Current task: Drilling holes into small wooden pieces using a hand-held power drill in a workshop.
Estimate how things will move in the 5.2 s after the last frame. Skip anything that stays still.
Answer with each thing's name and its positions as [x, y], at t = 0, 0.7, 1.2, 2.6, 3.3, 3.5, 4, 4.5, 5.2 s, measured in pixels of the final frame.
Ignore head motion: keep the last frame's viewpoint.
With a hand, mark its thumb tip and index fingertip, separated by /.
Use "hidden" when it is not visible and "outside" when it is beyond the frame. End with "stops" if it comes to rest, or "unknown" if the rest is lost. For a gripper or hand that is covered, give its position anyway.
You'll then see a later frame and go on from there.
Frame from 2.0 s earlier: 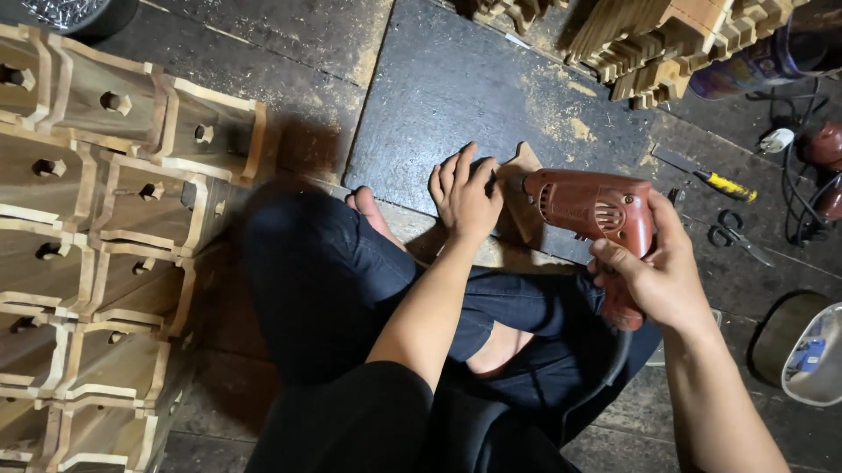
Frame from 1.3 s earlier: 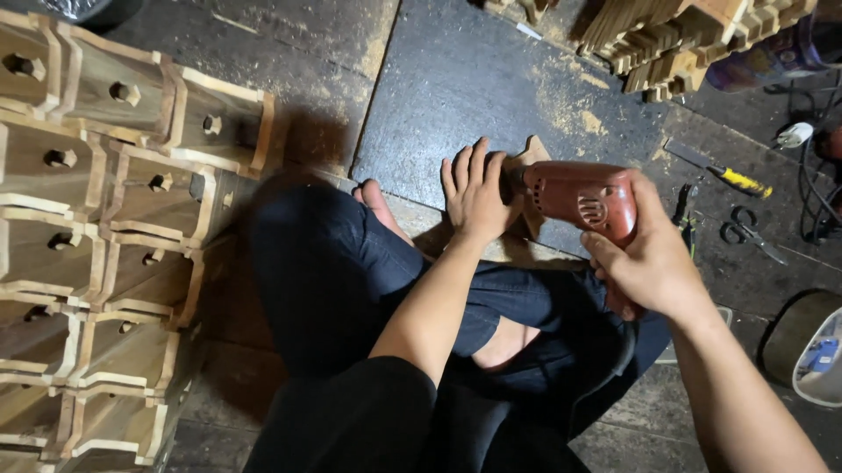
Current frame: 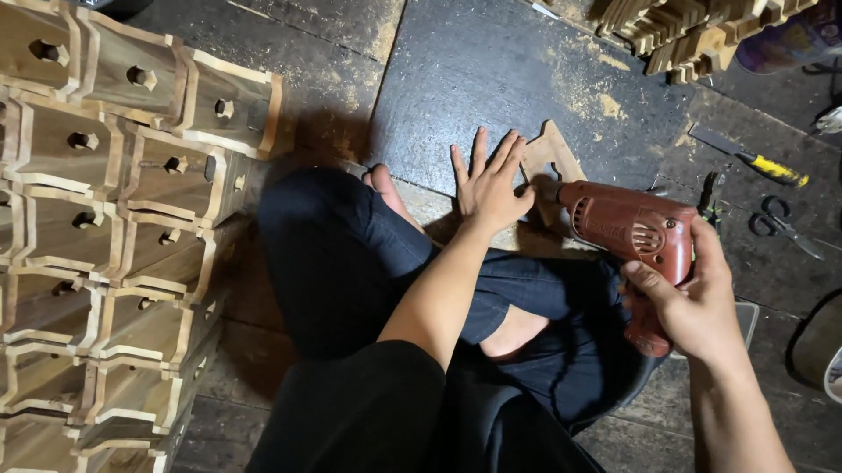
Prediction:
red corded power drill: [631, 230] [616, 215] [735, 270] [648, 264] [635, 254] [636, 246] [672, 243] [693, 222] [621, 180]
left hand: [533, 187]/[522, 137] [538, 202]/[524, 138] [553, 196]/[573, 128] [545, 207]/[529, 139] [540, 218]/[529, 140] [545, 218]/[529, 140] [550, 214]/[528, 136] [518, 159]/[515, 133] [517, 153]/[517, 136]
right hand: [632, 265]/[664, 217] [622, 250]/[642, 193] [724, 306]/[786, 263] [647, 301]/[689, 252] [633, 291]/[666, 230] [638, 282]/[658, 223] [674, 289]/[706, 222] [683, 266]/[736, 208] [623, 213]/[651, 156]

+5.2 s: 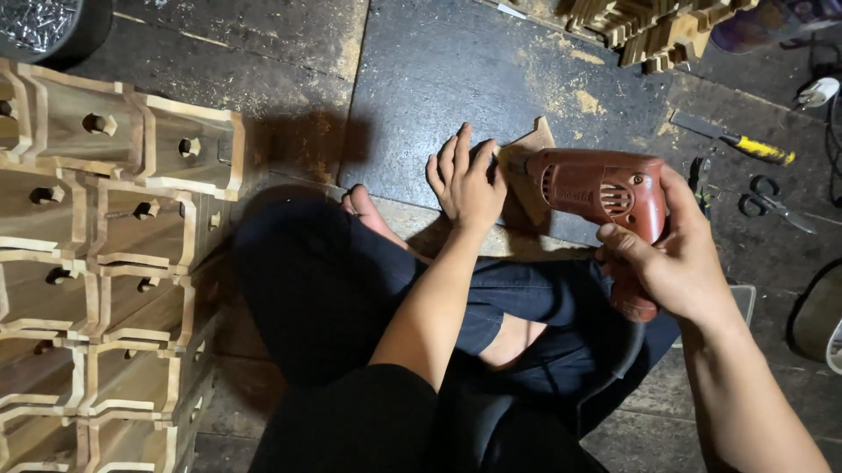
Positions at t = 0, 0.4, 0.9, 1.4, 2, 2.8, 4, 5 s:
red corded power drill: [601, 193] [592, 186] [590, 188] [612, 225] [602, 224] [678, 205] [673, 249] [662, 249]
brown notched wooden piece with keyhole: [529, 164] [530, 164] [530, 167] [534, 165] [533, 163] [526, 169] outside outside
left hand: [498, 163]/[496, 145] [506, 191]/[495, 145] [512, 188]/[494, 143] [513, 192]/[501, 142] [520, 202]/[501, 142] [521, 220]/[528, 144] outside outside
right hand: [606, 227]/[630, 166] [595, 224]/[617, 153] [593, 232]/[619, 157] [618, 259]/[648, 198] [606, 259]/[628, 193] [686, 247]/[651, 242] [674, 281]/[700, 257] [664, 275]/[664, 250]

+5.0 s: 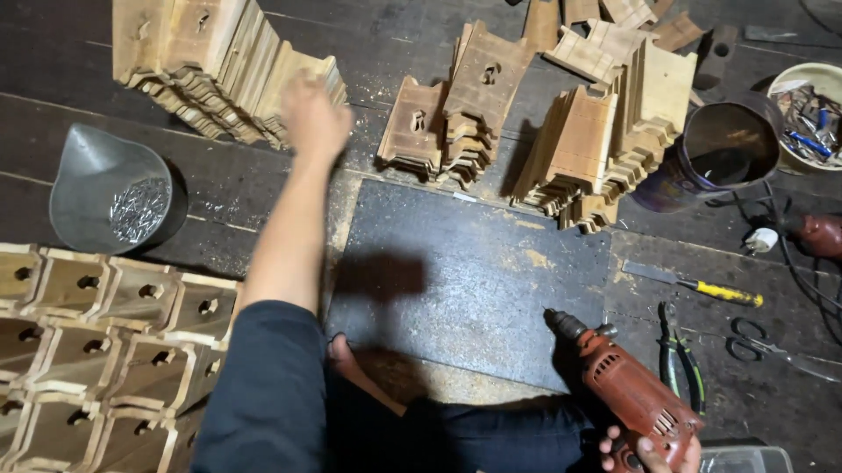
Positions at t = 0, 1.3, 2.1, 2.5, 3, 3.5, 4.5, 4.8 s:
red corded power drill: [638, 401] [657, 426] [616, 441] [599, 440] [592, 439] [553, 423] [537, 366] [532, 361]
pale notched wooden piece with keyhole: [301, 81] [463, 239] [505, 330] [506, 335] [507, 334] [506, 333] [500, 324] [501, 325]
left hand: [336, 110]/[322, 77] [461, 277]/[461, 249] [495, 362]/[479, 311] [505, 373]/[479, 312] [505, 374]/[479, 311] [487, 380]/[478, 312] [471, 331]/[464, 308] [473, 335]/[465, 308]
right hand: [641, 431]/[644, 402] [654, 465]/[681, 441] outside/[651, 437] outside/[639, 437] outside/[622, 424] [561, 472]/[579, 394] [543, 405]/[562, 344] [539, 401]/[550, 338]

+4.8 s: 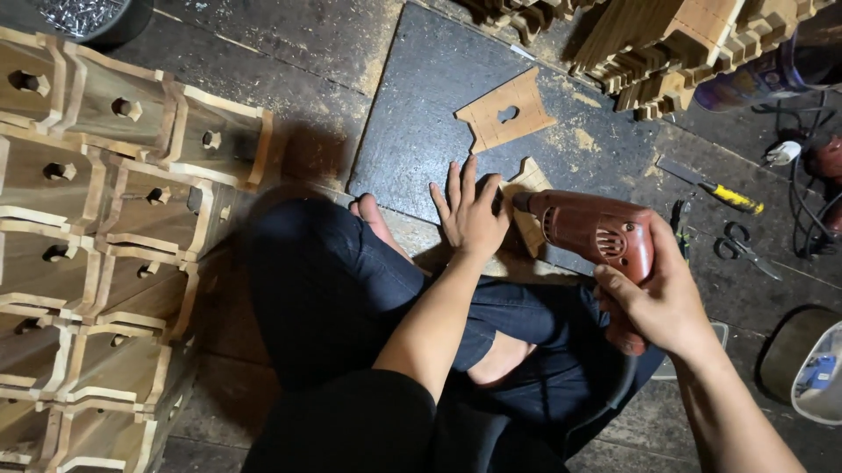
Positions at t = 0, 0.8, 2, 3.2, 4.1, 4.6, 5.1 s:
red corded power drill: [600, 233] [615, 253] [600, 257] [675, 320] [620, 299] [607, 288] [626, 274]
left hand: [503, 207]/[499, 179] [509, 232]/[510, 177] [525, 239]/[509, 179] [508, 213]/[510, 187] [531, 243]/[522, 183] [520, 256]/[521, 182] [514, 238]/[508, 172]
right hand: [602, 270]/[624, 211] [621, 293]/[652, 234] [588, 296]/[621, 233] [670, 356]/[713, 321] [618, 335]/[655, 288] [607, 325]/[639, 266] [634, 316]/[668, 255]

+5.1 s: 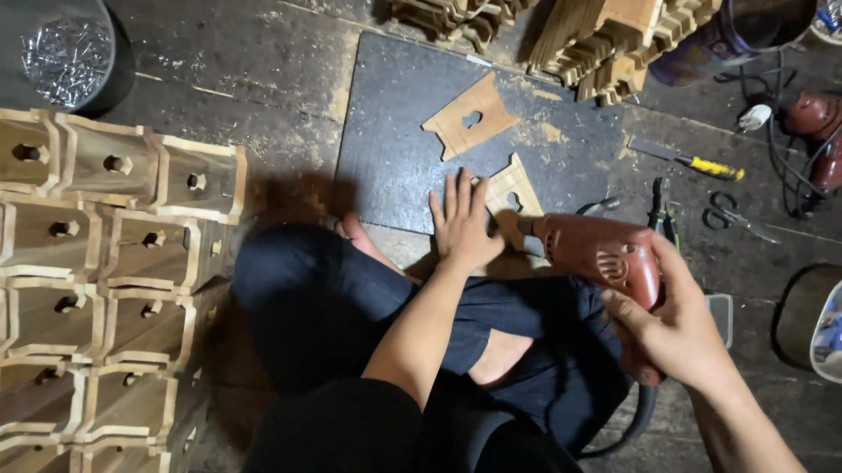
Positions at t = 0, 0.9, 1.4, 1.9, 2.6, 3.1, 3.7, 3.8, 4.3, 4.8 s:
red corded power drill: [600, 256] [564, 219] [550, 211] [581, 229] [580, 243] [567, 242] [682, 271] [698, 287] [670, 287] [671, 277]
pale notched wooden piece with keyhole: [513, 201] [508, 197] [509, 197] [511, 201] [513, 201] [515, 200] [517, 208] [518, 209] [516, 228] outside
left hand: [499, 239]/[484, 176] [483, 201]/[479, 179] [497, 221]/[475, 175] [493, 224]/[479, 176] [499, 223]/[478, 175] [503, 236]/[480, 174] [502, 234]/[476, 179] [495, 235]/[477, 181] [493, 257]/[530, 206] outside
right hand: [612, 295]/[638, 232] [570, 253]/[591, 196] [561, 245]/[573, 182] [591, 266]/[613, 206] [587, 277]/[610, 222] [578, 277]/[593, 213] [682, 312]/[718, 268] [695, 332]/[713, 289] [674, 328]/[674, 293] [670, 317]/[677, 278]

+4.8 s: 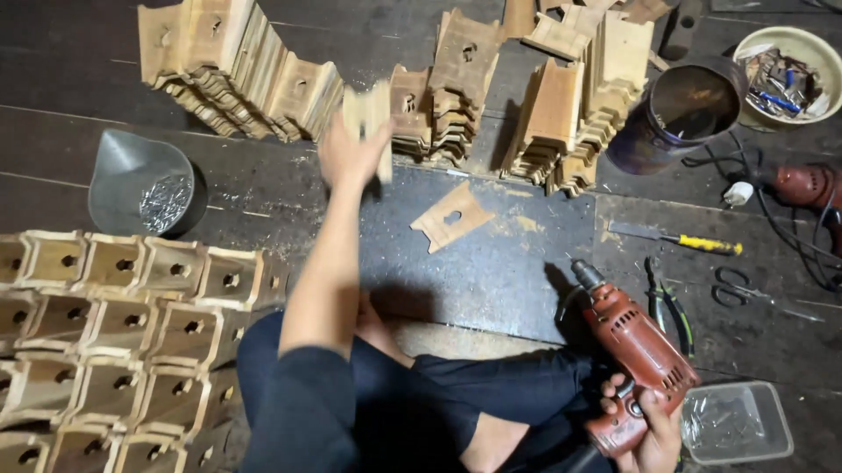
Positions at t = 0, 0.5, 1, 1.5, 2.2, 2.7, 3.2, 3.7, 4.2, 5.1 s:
red corded power drill: [641, 352] [640, 348] [632, 363] [601, 376] [584, 363] [554, 340] [561, 322] [531, 294] [522, 292] [542, 307]
pale notched wooden piece with keyhole: [367, 129] [398, 130] stops
tan notched wooden piece with keyhole: [453, 217] [453, 217] [477, 280] [507, 289] [505, 286] stops
left hand: [392, 120]/[346, 108] [411, 153]/[415, 151] [464, 296]/[475, 257] [502, 312]/[491, 271] [505, 315]/[471, 267] [496, 321]/[469, 267] [491, 312]/[465, 261] [474, 286]/[469, 264] [476, 290]/[470, 267] [483, 299]/[474, 264]
right hand: [644, 395]/[651, 354] [653, 386]/[652, 351] [630, 407]/[654, 370] [603, 422]/[639, 373] [588, 405]/[615, 354] [552, 379]/[571, 316] [570, 360]/[589, 301] [534, 325]/[551, 272] [528, 322]/[541, 273] [548, 341]/[568, 286]

